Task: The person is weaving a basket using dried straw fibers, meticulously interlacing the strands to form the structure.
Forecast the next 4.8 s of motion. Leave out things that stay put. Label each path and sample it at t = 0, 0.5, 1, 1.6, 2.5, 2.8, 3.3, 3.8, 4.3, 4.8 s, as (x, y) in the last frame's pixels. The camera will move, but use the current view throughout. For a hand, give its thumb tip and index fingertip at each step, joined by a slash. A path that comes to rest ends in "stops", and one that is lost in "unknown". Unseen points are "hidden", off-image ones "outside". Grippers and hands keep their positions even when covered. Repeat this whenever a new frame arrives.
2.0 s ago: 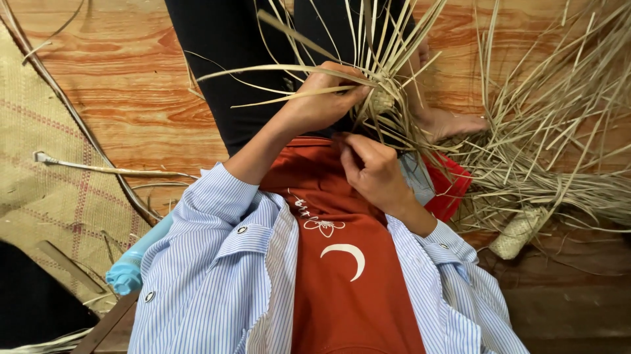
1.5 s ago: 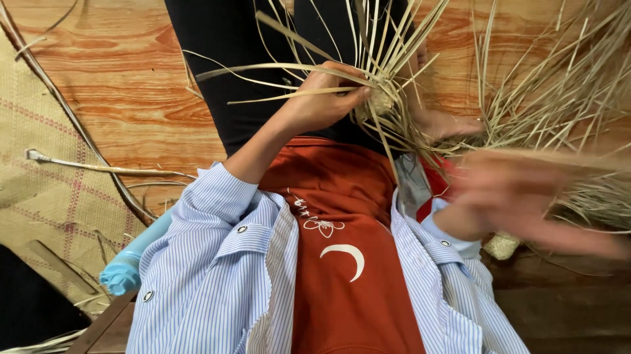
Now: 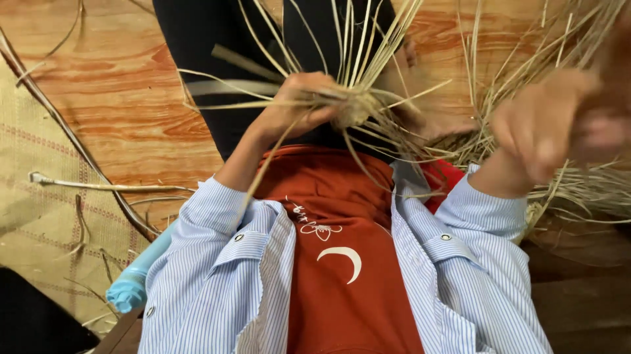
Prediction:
partly woven straw basket: (355, 106) (362, 102) (354, 101) (360, 101) (360, 97) (364, 102) (362, 98) (369, 97) (364, 97) (363, 82)
left hand: (343, 109)/(351, 99) (342, 108)/(343, 105) (348, 100)/(351, 93) (354, 103)/(359, 91) (357, 84)/(358, 85) (356, 90)/(357, 93) (354, 88)/(353, 92) (362, 86)/(358, 83) (352, 98)/(366, 82) (358, 95)/(366, 59)
right hand: (630, 129)/(603, 86) (410, 164)/(409, 153) (365, 104)/(362, 100) (371, 96)/(375, 89) (353, 139)/(357, 139) (405, 170)/(398, 164) (514, 188)/(461, 171) (394, 134)/(395, 115) (363, 111)/(361, 102) (373, 96)/(372, 86)

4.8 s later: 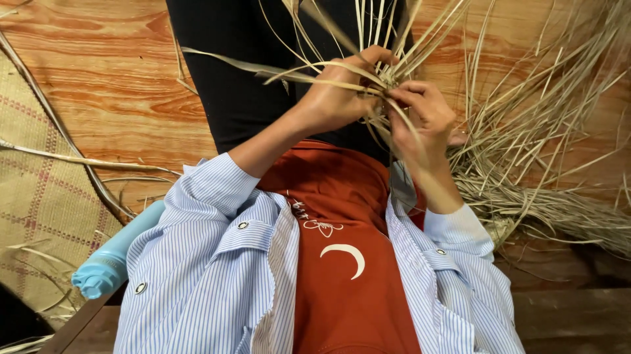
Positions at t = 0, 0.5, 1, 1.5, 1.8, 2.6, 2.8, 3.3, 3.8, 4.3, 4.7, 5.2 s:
partly woven straw basket: (385, 87) (394, 106) (385, 109) (388, 108) (386, 107) (386, 109) (383, 109) (381, 110) (383, 109) (388, 108) (386, 108) (381, 109)
left hand: (380, 98)/(392, 65) (391, 121)/(391, 89) (380, 102)/(381, 95) (380, 102)/(386, 96) (379, 99)/(379, 89) (380, 96)/(387, 97) (381, 102)/(383, 97) (380, 103)/(381, 94) (378, 99)/(378, 88) (390, 122)/(396, 110) (380, 98)/(378, 98) (374, 99)/(373, 98)
right hand: (392, 101)/(393, 91) (401, 127)/(402, 107) (393, 108)/(392, 99) (392, 102)/(390, 94) (390, 101)/(388, 96) (391, 98)/(391, 99) (391, 109)/(390, 96) (389, 111)/(392, 99) (390, 103)/(390, 96) (390, 100)/(390, 100) (386, 106)/(391, 104) (386, 106)/(389, 102)

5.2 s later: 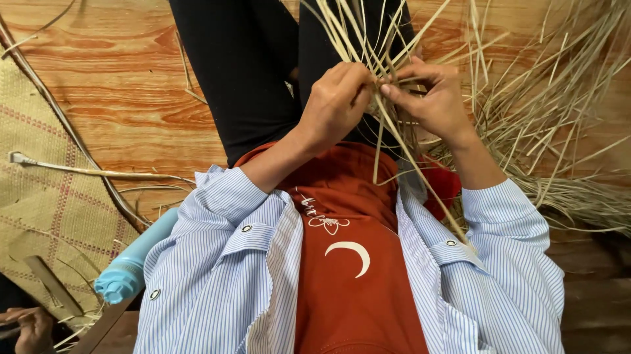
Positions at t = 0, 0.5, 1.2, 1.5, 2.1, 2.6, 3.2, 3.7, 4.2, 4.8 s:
left hand: (370, 86)/(368, 86) (368, 79)/(371, 67) (370, 87)/(372, 76) (378, 116)/(390, 84) (380, 93)/(377, 80) (384, 95)/(381, 88) (384, 92)/(384, 84) (381, 100)/(390, 89) (379, 94)/(385, 90) (379, 102)/(379, 102)
right hand: (384, 91)/(388, 87) (385, 96)/(389, 87) (382, 95)/(384, 82) (385, 86)/(389, 80) (375, 102)/(375, 71) (375, 107)/(379, 77) (387, 87)/(386, 92) (386, 93)/(385, 91) (383, 98)/(394, 66) (375, 116)/(391, 68)

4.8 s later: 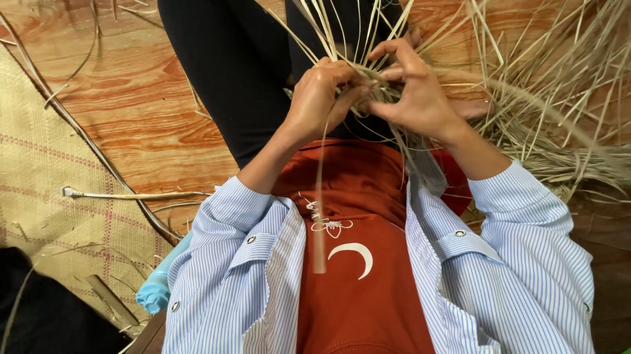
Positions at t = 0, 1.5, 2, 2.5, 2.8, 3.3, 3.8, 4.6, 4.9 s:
left hand: (363, 93)/(364, 93) (350, 98)/(352, 96) (360, 107)/(368, 90) (358, 119)/(368, 108) (366, 123)/(378, 113) (394, 66)/(406, 62) (344, 112)/(340, 106) (360, 90)/(355, 92) (355, 94)/(359, 100)
right hand: (367, 106)/(372, 54) (370, 96)/(375, 84) (368, 93)/(370, 91) (373, 88)/(376, 79) (369, 90)/(370, 82) (370, 98)/(376, 82) (368, 81)/(373, 89) (371, 85)/(375, 83) (374, 92)/(377, 91)

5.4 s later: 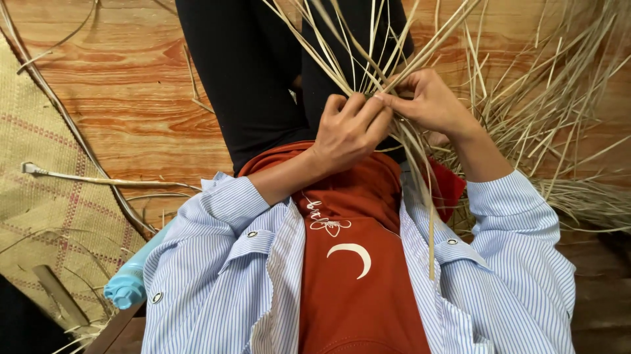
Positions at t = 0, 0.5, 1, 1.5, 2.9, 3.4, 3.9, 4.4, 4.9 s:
left hand: (387, 107)/(388, 106) (370, 99)/(367, 100) (357, 98)/(354, 93) (372, 89)/(366, 87) (381, 105)/(380, 97) (379, 91)/(374, 91) (381, 88)/(374, 87) (377, 91)/(380, 87) (375, 93)/(380, 81)
right hand: (379, 103)/(381, 105) (380, 106)/(382, 103) (378, 107)/(380, 105) (376, 109)/(375, 103) (372, 113)/(381, 66) (396, 121)/(397, 55) (437, 122)/(424, 62) (388, 115)/(392, 31) (393, 112)/(395, 99)

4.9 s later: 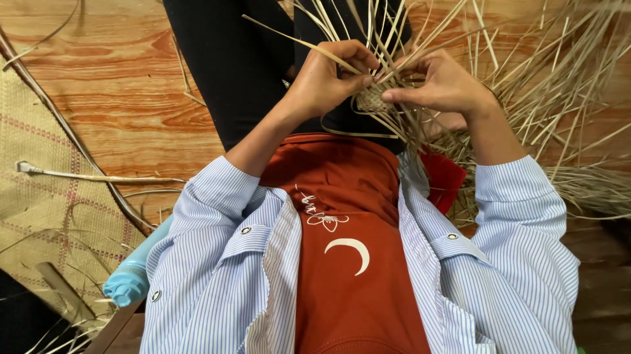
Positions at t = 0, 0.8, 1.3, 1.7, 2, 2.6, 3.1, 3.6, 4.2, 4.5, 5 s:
left hand: (369, 82)/(375, 69) (362, 87)/(374, 68) (360, 79)/(369, 66) (356, 83)/(369, 71) (381, 91)/(378, 80) (376, 80)/(375, 81) (374, 79)/(372, 82) (371, 88)/(368, 91) (376, 88)/(373, 93) (374, 94)/(369, 97) (371, 103)/(369, 102)
right hand: (390, 102)/(391, 88) (384, 101)/(382, 87) (378, 97)/(376, 85) (378, 99)/(379, 86) (376, 98)/(384, 64) (384, 81)/(385, 60) (387, 71)/(391, 60) (391, 64)/(393, 57) (386, 75)/(395, 63) (387, 76)/(398, 55) (392, 83)/(402, 64)

